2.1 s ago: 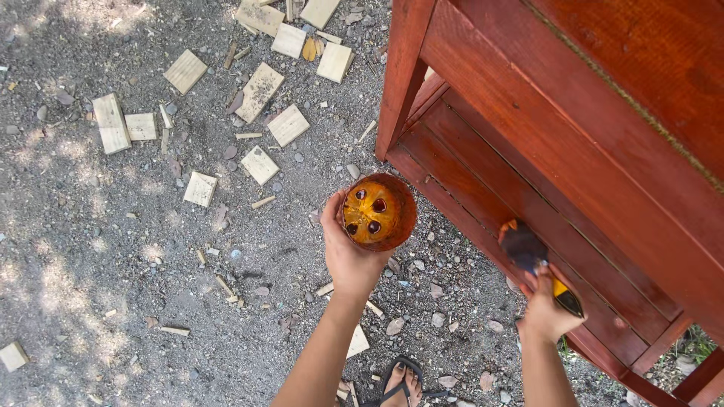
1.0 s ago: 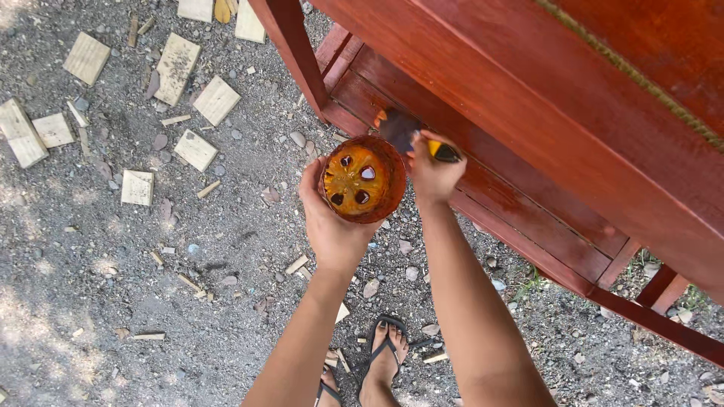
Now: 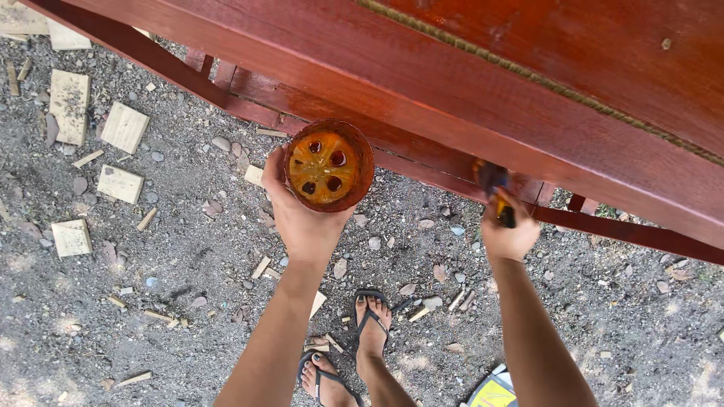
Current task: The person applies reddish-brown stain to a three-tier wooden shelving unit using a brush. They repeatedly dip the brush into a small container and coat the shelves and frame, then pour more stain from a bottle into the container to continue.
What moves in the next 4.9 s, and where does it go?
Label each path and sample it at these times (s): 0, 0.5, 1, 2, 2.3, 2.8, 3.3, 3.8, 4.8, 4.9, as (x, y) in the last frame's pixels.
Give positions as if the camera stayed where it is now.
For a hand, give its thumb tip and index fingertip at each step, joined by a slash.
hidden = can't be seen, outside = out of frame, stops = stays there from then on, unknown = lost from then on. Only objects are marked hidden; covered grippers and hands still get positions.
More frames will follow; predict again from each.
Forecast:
stain-coated cut plastic bottle cup: (328, 166) (324, 173) (333, 178) outside hidden hidden hidden hidden hidden hidden
paintbrush with yellow and black handle: (497, 194) (449, 176) (495, 170) outside hidden hidden hidden hidden hidden hidden
left hand: (364, 188)/(279, 148) (360, 198)/(276, 158) (368, 207)/(285, 159) outside unknown
right hand: (495, 188)/(498, 178) (439, 182)/(443, 169) (474, 166)/(482, 151) outside unknown

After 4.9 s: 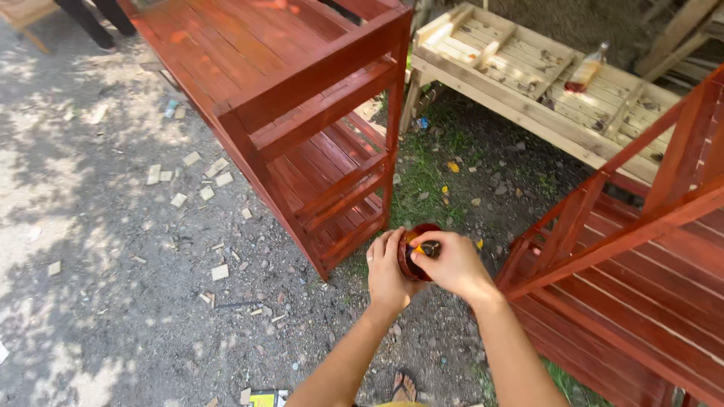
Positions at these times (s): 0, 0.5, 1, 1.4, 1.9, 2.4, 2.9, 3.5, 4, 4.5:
stain-coated cut plastic bottle cup: (421, 251) (360, 272) (414, 386) outside (547, 348) (547, 271) (448, 201) (362, 185) (346, 188) (343, 182)
paintbrush with yellow and black handle: (422, 249) (377, 260) (427, 396) outside (570, 348) (567, 272) (477, 226) (391, 146) (377, 105) (370, 108)
left hand: (426, 280)/(400, 228) (376, 299)/(327, 257) outside/(377, 375) outside/(427, 388) (561, 384)/(516, 322) (556, 305)/(518, 254) (459, 233)/(417, 186) (375, 207)/(334, 174) (359, 207)/(322, 182) (358, 199)/(320, 179)
right hand: (413, 255)/(413, 245) (371, 265)/(368, 252) outside/(414, 385) outside/(466, 402) (565, 353)/(557, 332) (564, 281)/(553, 261) (479, 238)/(475, 215) (387, 161)/(388, 154) (382, 136)/(375, 129) (375, 136)/(368, 131)

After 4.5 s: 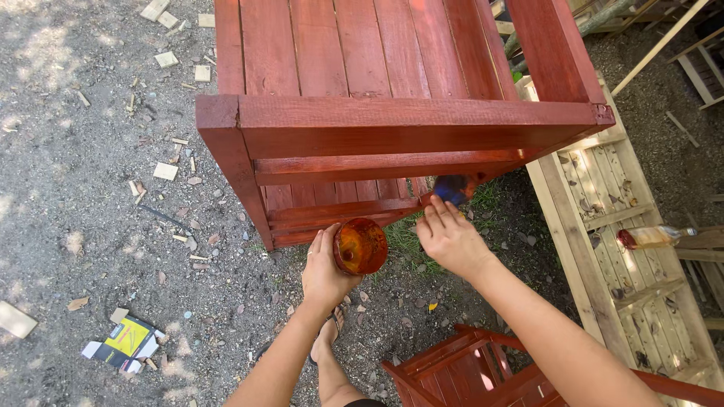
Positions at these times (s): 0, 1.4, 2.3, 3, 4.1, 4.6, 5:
stain-coated cut plastic bottle cup: (360, 246) (377, 230) (367, 224) (330, 230) (290, 241) (260, 248) (258, 258)
paintbrush with yellow and black handle: (448, 196) (450, 209) (425, 209) (363, 224) (386, 223) (339, 229) (391, 243)
left hand: (362, 278)/(337, 225) (381, 258)/(353, 206) (373, 250)/(345, 202) (341, 254)/(305, 211) (307, 265)/(262, 226) (280, 271)/(228, 230) (269, 283)/(228, 242)
right hand: (431, 230)/(427, 218) (444, 209)/(447, 198) (417, 215)/(422, 213) (357, 222)/(356, 212) (378, 215)/(378, 205) (332, 231)/(333, 218) (381, 236)/(392, 222)

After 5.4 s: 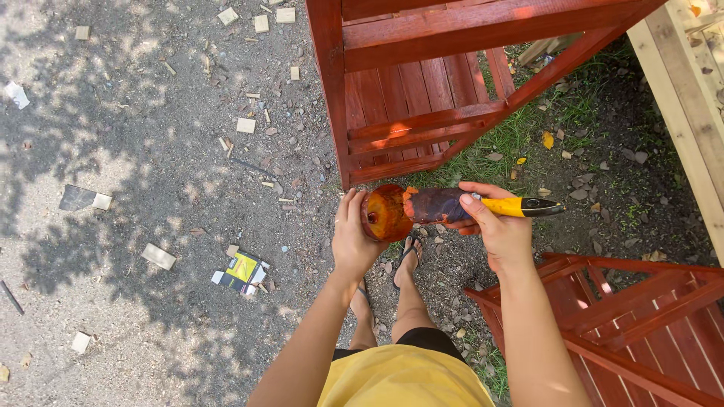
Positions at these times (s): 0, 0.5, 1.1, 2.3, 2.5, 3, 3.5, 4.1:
stain-coated cut plastic bottle cup: (386, 214) (476, 267) (549, 284) (535, 172) (536, 161) (555, 131) (520, 141) (513, 120)
paintbrush with yellow and black handle: (475, 206) (485, 261) (583, 283) (606, 199) (599, 232) (644, 182) (635, 151) (579, 133)
left hand: (391, 239)/(363, 191) (467, 300)/(464, 237) (537, 302)/(552, 249) (523, 203)/(510, 137) (513, 206)/(513, 126) (532, 190)/(527, 88) (506, 193)/(494, 97) (505, 172)/(483, 81)
right hand: (465, 197)/(464, 185) (473, 265)/(479, 251) (569, 280)/(569, 268) (607, 205)/(602, 182) (588, 247)/(595, 219) (654, 194)/(648, 164) (678, 126)/(658, 148) (594, 108)/(585, 126)

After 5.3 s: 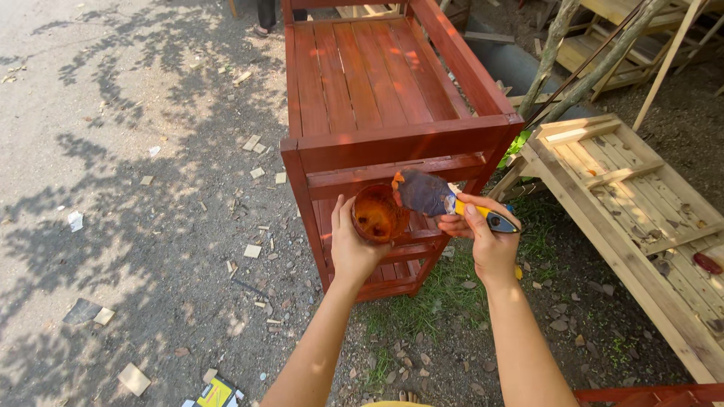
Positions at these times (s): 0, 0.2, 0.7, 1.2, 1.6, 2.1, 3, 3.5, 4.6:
stain-coated cut plastic bottle cup: (379, 215) (408, 213) (450, 194) (463, 184) (446, 185) (447, 193) (445, 204) (308, 245) (190, 127)
paintbrush with yellow and black handle: (454, 203) (527, 206) (564, 114) (549, 109) (562, 104) (579, 108) (590, 154) (321, 246) (209, 126)
left hand: (389, 243)/(355, 198) (417, 241)/(388, 194) (455, 227)/(428, 176) (470, 214)/(439, 165) (458, 215)/(421, 169) (459, 223)/(421, 178) (453, 235)/(417, 179) (318, 279)/(279, 226) (203, 147)/(167, 110)
right hand: (470, 205)/(461, 196) (543, 204)/(545, 211) (575, 102)/(567, 110) (555, 95)/(550, 101) (565, 89)/(563, 93) (577, 93)/(577, 98) (611, 139)/(604, 144) (342, 208)/(352, 198) (257, 148)/(263, 139)

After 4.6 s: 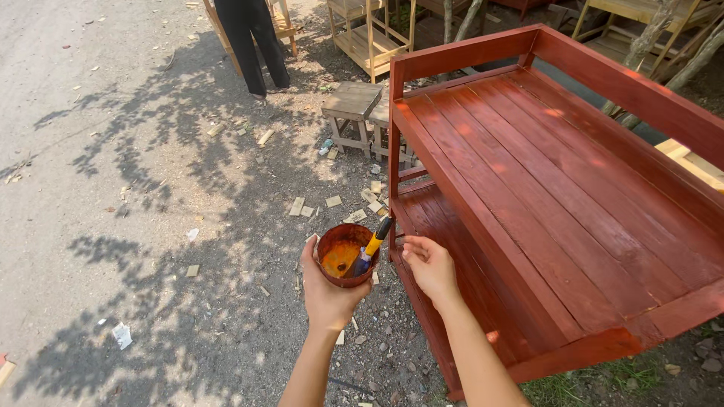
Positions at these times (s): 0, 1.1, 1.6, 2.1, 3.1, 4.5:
stain-coated cut plastic bottle cup: (346, 254) (357, 215) (367, 190) (367, 150) (367, 138) (367, 96)
paintbrush with yellow and black handle: (370, 249) (366, 225) (366, 189) (356, 148) (355, 135) (344, 108)
left hand: (369, 279)/(312, 237) (346, 240)/(356, 192) (361, 207)/(364, 163) (370, 162)/(363, 120) (370, 151)/(365, 112) (372, 113)/(357, 84)
right hand: (405, 253)/(405, 238) (393, 253)/(404, 235) (363, 190)/(374, 183) (353, 150)/(363, 146) (350, 134)/(359, 130) (342, 105)/(351, 97)

